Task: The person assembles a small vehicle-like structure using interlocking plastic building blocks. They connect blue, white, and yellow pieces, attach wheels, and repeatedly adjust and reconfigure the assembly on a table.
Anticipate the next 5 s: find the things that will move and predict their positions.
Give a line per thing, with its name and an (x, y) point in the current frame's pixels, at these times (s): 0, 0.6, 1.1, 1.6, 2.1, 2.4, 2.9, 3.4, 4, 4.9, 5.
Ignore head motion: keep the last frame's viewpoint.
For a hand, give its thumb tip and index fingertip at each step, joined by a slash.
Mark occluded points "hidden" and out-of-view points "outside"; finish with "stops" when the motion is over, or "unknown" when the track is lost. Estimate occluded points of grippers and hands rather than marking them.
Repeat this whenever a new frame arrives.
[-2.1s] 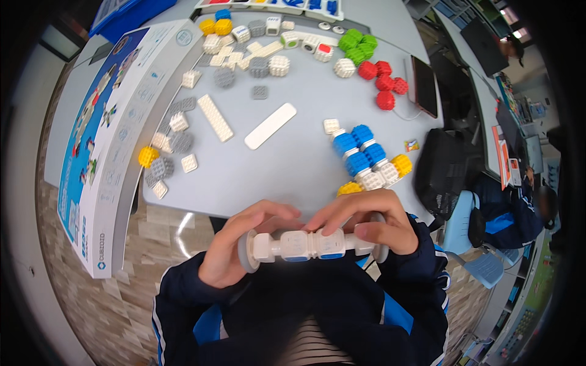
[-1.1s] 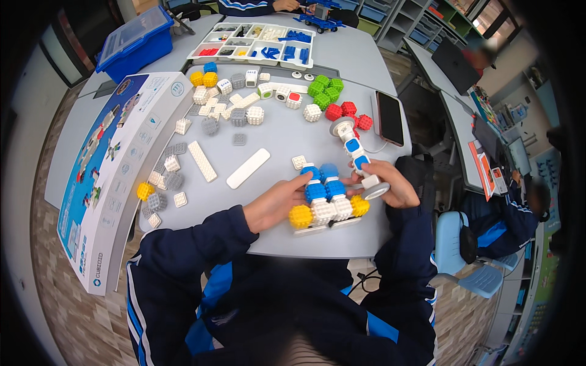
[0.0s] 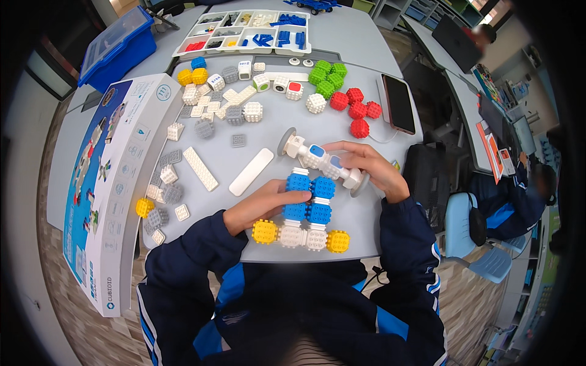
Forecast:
white axle with gray wheels: (323, 161) (313, 180) (313, 180) (313, 180) (313, 180) (313, 180) (313, 180) (317, 183) (328, 172) (328, 190) (328, 189)
blue and white block body: (307, 210) (307, 216) (305, 218) (305, 218) (304, 216) (302, 211) (302, 214) (305, 220) (300, 229) (298, 238) (296, 235)
small white square connector: (306, 162) (306, 159) (311, 162) (320, 179) (319, 179) (317, 173) (319, 180) (326, 190) (327, 200) hidden hidden
yellow studded block: (265, 231) (263, 236) (261, 243) (262, 244) (261, 241) (261, 239) (259, 240) (260, 244) (254, 244) (253, 241) (252, 237)
yellow studded block: (338, 242) (336, 248) (334, 243) (336, 239) (333, 239) (332, 231) (330, 235) (332, 249) (319, 262) (308, 289) (305, 289)
left hand: (310, 195)/(315, 196) (308, 204)/(316, 199) (305, 210)/(313, 196) (306, 211)/(314, 197) (306, 207)/(313, 195) (302, 204)/(309, 190) (303, 207)/(311, 193) (307, 219)/(315, 197) (307, 227)/(317, 208) (311, 226)/(320, 220) (312, 222)/(318, 218)
right hand: (340, 163)/(323, 151) (322, 164)/(314, 152) (324, 167)/(322, 161) (327, 185)/(325, 178) (328, 185)/(321, 178) (318, 207)/(314, 174) (319, 208)/(317, 177) (318, 178)/(312, 164) (319, 163)/(307, 166) (323, 189)/(309, 179) (322, 186)/(308, 177)

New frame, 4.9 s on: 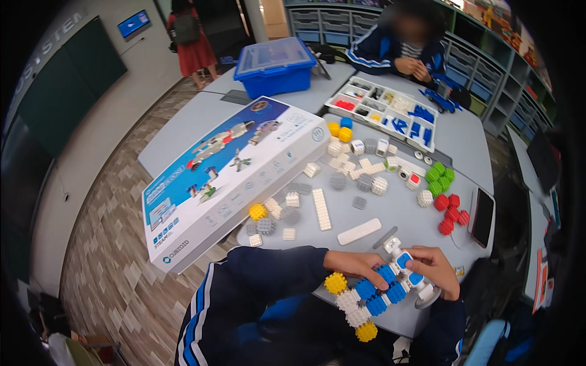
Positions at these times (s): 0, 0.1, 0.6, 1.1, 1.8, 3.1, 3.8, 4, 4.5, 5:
white axle with gray wheels: (408, 269) (408, 268) (404, 268) (401, 270) (398, 272) (399, 276) stops
blue and white block body: (375, 294) (374, 290) (367, 281) (362, 274) (360, 276) (362, 280) (360, 281) (360, 281) (360, 281) (369, 277)
yellow studded block: (336, 283) (336, 279) (342, 254) hidden hidden hidden hidden hidden (340, 237) (351, 241)
yellow studded block: (366, 331) (364, 330) (347, 313) (333, 303) (332, 304) (333, 306) (332, 306) (332, 307) (332, 306) hidden
left hand: (386, 290)/(390, 291) (386, 288)/(388, 289) (382, 279)/(371, 265) (378, 273)/(379, 257) (379, 273)/(380, 256) (382, 278)/(386, 258) (380, 279)/(384, 258) (379, 279)/(385, 257) (380, 279)/(388, 256) (377, 299)/(391, 279)

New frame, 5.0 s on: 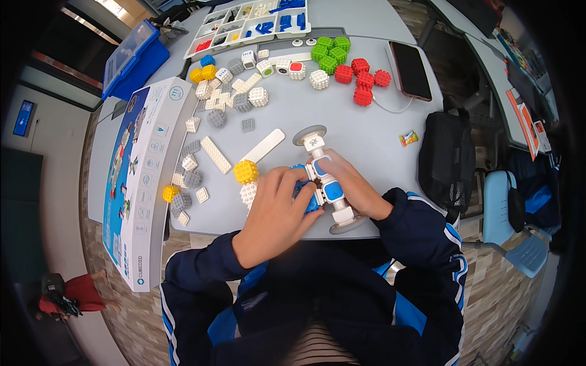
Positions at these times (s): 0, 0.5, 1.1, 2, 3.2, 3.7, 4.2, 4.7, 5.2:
white axle with gray wheels: (328, 180) (325, 181) (318, 188) (321, 201) (319, 163) (319, 142) (332, 136) (299, 146) (299, 146)
blue and white block body: (289, 196) (287, 198) (278, 210) (290, 215) (306, 186) (317, 168) (323, 165) (327, 176) (327, 176)
yellow studded block: (245, 172) (244, 177) (240, 188) (248, 186) (250, 168) (264, 165) stops
yellow studded block: hidden hidden (268, 252) (266, 254) (288, 233) (316, 213) (332, 208) (322, 211) (322, 211)
short white stacked plate piece: hidden hidden hidden hidden hidden (295, 214) (309, 211) (302, 214) (302, 214)
left hand: (317, 214)/(315, 186) (319, 214)/(316, 188) (232, 188)/(230, 164) (245, 184)/(256, 172) (237, 154)/(255, 148) (252, 161)/(266, 151) (265, 163)/(273, 153) (269, 182)/(269, 155) (269, 182)/(271, 160)
right hand: (322, 159)/(308, 162) (319, 160)/(306, 165) (310, 167)/(299, 170) (321, 187)/(311, 184) (311, 135)/(302, 150) (303, 121)/(307, 135) (311, 124)/(328, 114) (266, 176)/(267, 156) (269, 176)/(269, 157)

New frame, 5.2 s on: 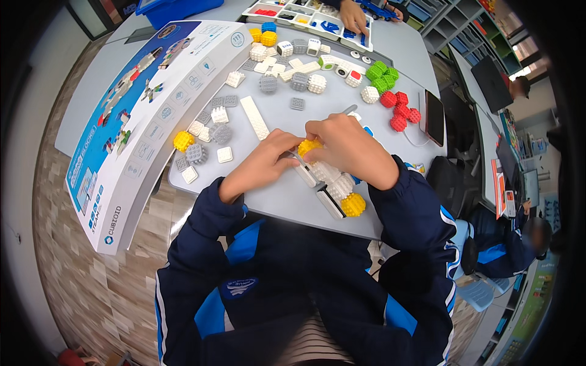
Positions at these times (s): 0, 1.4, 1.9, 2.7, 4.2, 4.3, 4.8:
white axle with gray wheels: (368, 135) (368, 135) (368, 135) (355, 137) (343, 121) stops
blue and white block body: (338, 174) (338, 174) (352, 182) (351, 174) (348, 156) stops
yellow studded block: (309, 149) (314, 189) (325, 184) (319, 188) (282, 161) (281, 159) (283, 166)
yellow studded block: (353, 205) (371, 216) (373, 217) (376, 204) (368, 186) stops
left hand: (297, 165)/(305, 144) (301, 183)/(299, 156) (342, 199)/(355, 171) (314, 210)/(332, 188) (284, 173)/(285, 145) (285, 172)/(286, 141) (322, 195)/(331, 165)
right hand: (309, 159)/(314, 141) (375, 223)/(379, 202) (355, 223)/(379, 208) (357, 219)/(377, 194) (358, 201)/(363, 174) stops

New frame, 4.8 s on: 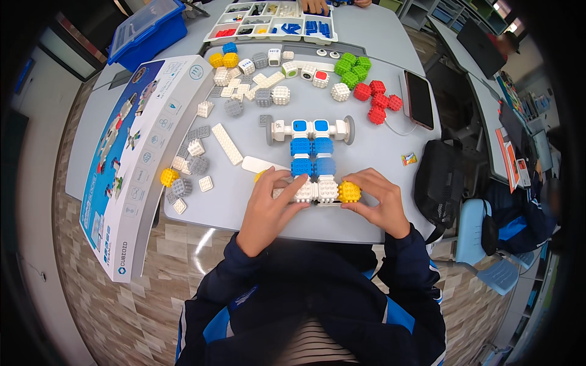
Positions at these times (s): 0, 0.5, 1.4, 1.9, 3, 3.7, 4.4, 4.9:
yellow studded block: (349, 191) (349, 193) (348, 193) (348, 191) (352, 184) (364, 182) stops
short white stacked plate piece: (330, 204) (330, 204) (330, 204) (330, 204) (334, 205) (352, 201) (352, 206) (348, 205)
left hand: (305, 206)/(305, 176) (304, 207)/(304, 179) (319, 220)/(329, 186) (315, 215)/(329, 182) (311, 208)/(334, 175) (319, 203)/(342, 173) (327, 206)/(345, 173) (315, 205)/(338, 172)
right hand: (343, 207)/(347, 180) (343, 207)/(345, 181) (341, 207)/(344, 182) (343, 201)/(343, 179) (348, 192)/(349, 171) (365, 186)/(361, 168) (368, 188)/(361, 171) (363, 185)/(362, 170)

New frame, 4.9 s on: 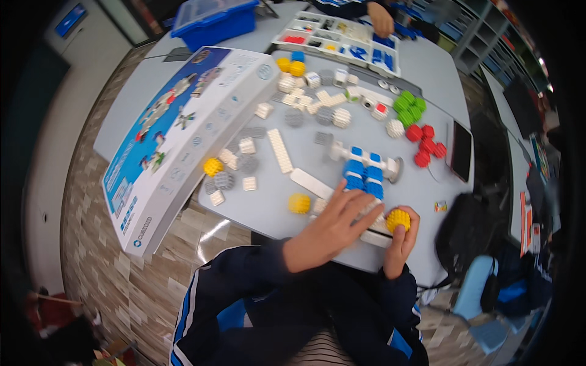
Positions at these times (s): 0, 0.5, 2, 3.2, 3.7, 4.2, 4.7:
blue and white block body: (362, 188) (362, 188) (362, 188) (386, 141) (382, 127) stops
short white stacked plate piece: (376, 236) (388, 238) (364, 265) (408, 181) (410, 155) (412, 149) (407, 156)
left hand: (350, 230)/(380, 205) (342, 233)/(367, 216) (359, 271)/(360, 253) (365, 163)/(382, 120) (360, 168)/(377, 108) (359, 160)/(374, 101) (356, 177)/(375, 106)
right hand: (397, 222)/(399, 207) (394, 231)/(402, 214) (349, 276)/(366, 252) (397, 186)/(410, 160) (390, 164)/(407, 140) (395, 155)/(412, 136) (386, 165)/(406, 133)

